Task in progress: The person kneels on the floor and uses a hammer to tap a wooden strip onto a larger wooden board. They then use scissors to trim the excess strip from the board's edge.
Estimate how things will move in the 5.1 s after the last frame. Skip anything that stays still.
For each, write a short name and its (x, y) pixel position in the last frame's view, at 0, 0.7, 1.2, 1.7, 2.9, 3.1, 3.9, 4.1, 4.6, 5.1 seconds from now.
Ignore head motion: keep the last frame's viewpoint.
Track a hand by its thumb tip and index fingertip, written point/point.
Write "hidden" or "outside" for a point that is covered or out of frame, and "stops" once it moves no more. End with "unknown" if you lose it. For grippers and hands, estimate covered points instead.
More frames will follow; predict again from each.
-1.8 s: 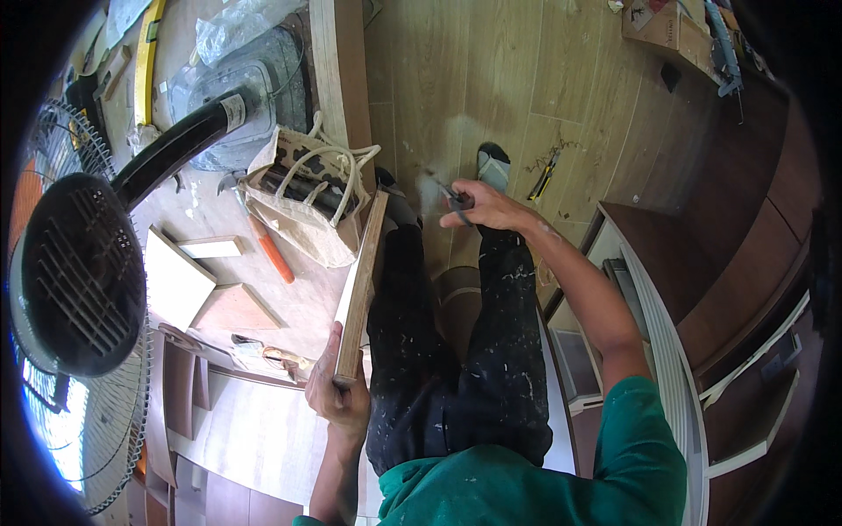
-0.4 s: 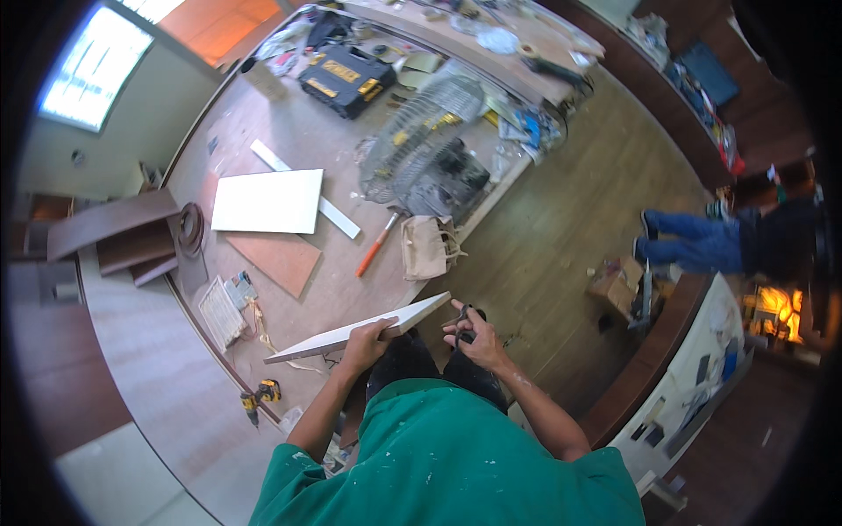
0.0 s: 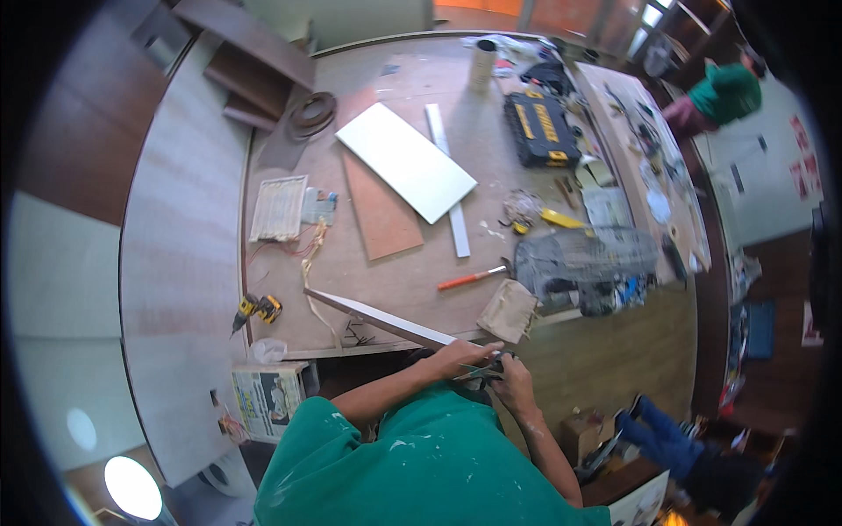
wooden board with brown and white faces: (392, 323) (459, 345) (500, 356) (346, 230) (476, 349) (452, 338) (465, 332) (467, 333) (487, 343) (504, 354)
black-handled scissors: (484, 371) hidden hidden (487, 389) (540, 373) (510, 365) (525, 364) (527, 389) (500, 376) (493, 361)
left hand: (481, 371)/(501, 344) (500, 269)/(494, 257) (501, 252)/(493, 241) (275, 259)/(261, 247) (446, 344)/(451, 332) (433, 338)/(439, 329) (458, 337)/(457, 332) (457, 333)/(459, 330) (486, 351)/(494, 338) (523, 345)/(511, 348)
right hand: (490, 377)/(496, 359) (469, 344)/(469, 346) (476, 375)/(487, 370) (483, 391)/(497, 380) (536, 359)/(537, 367) (511, 350)/(508, 359) (520, 361)/(533, 370) (525, 379)/(528, 390) (495, 375)/(494, 383) (488, 362)/(497, 367)

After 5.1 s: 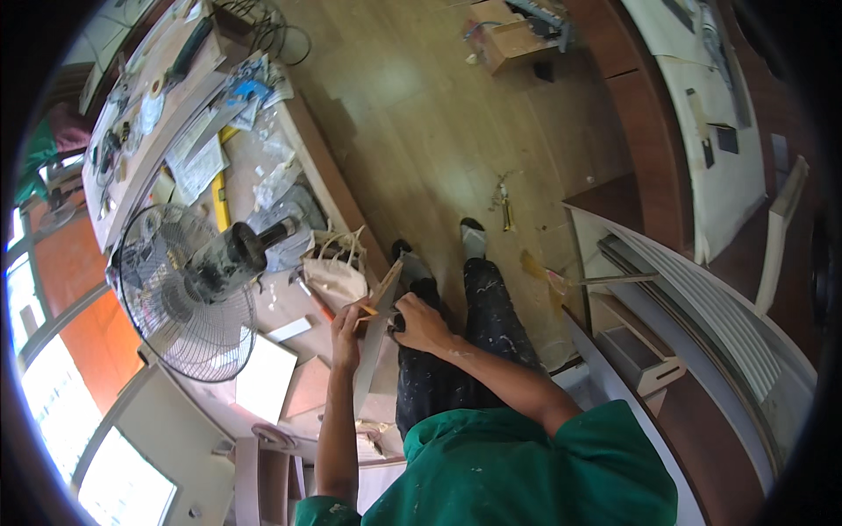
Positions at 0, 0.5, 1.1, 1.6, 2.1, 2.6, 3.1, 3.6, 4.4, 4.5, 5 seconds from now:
wooden board with brown and white faces: (375, 322) (384, 340) (377, 339) (378, 313) (379, 313) (371, 313) (369, 320) (370, 326) (358, 344) stops
black-handled scissors: (391, 321) (394, 316) (398, 314) (421, 327) (403, 335) (395, 326) (402, 325) (397, 329) (407, 328) (408, 327) (412, 324)
left hand: (353, 305)/(368, 301) (367, 300)/(370, 307) (353, 299)/(360, 304) (379, 323)/(364, 314) (379, 321)/(369, 316) (372, 321)/(365, 313) (377, 322)/(366, 308) (379, 334)/(367, 312) (388, 331)/(374, 311) stops
right hand: (394, 330)/(399, 308) (402, 331)/(407, 307) (400, 328)/(408, 305) (419, 343)/(434, 325) (399, 352)/(415, 336) (393, 341)/(410, 328) (399, 339)/(415, 322) (401, 343)/(413, 325) (406, 344)/(421, 328) stops

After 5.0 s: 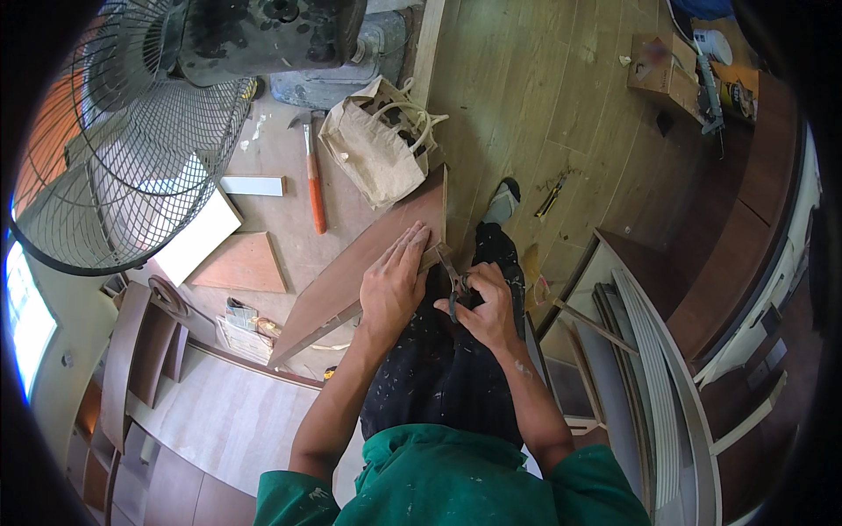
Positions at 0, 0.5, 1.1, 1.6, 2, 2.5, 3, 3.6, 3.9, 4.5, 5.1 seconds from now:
wooden board with brown and white faces: (362, 270) (358, 272) (363, 270) (369, 267) (370, 266) (370, 267) (370, 268) (369, 266) (369, 266) (368, 265) (383, 259)

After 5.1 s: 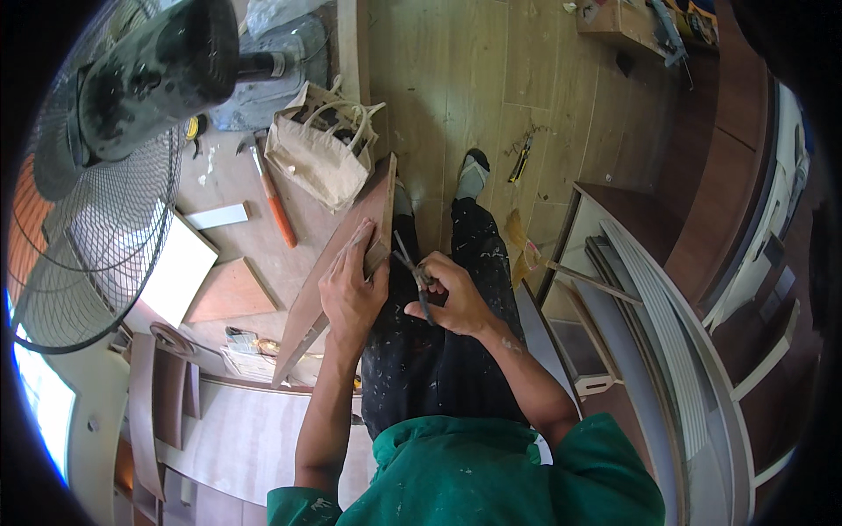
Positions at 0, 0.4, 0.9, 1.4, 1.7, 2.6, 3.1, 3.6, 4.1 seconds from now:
wooden board with brown and white faces: (342, 263) (350, 253) (358, 234) (369, 224) (365, 222) stops
black-handled scissors: (416, 274) (396, 272) (440, 220) (413, 198) (400, 192) (399, 185) stops
left hand: (376, 260)/(368, 225) (365, 260)/(363, 223) (364, 246)/(353, 220) (367, 257)/(356, 232) (361, 260)/(349, 234) (366, 261)/(353, 242) stops
right hand: (404, 312)/(429, 290) (391, 299)/(419, 288) (430, 230)/(439, 225) (401, 204)/(415, 210) (389, 202)/(404, 206) (391, 197)/(405, 204) (392, 196)/(409, 205) (396, 197)/(409, 204) (399, 196)/(415, 203)

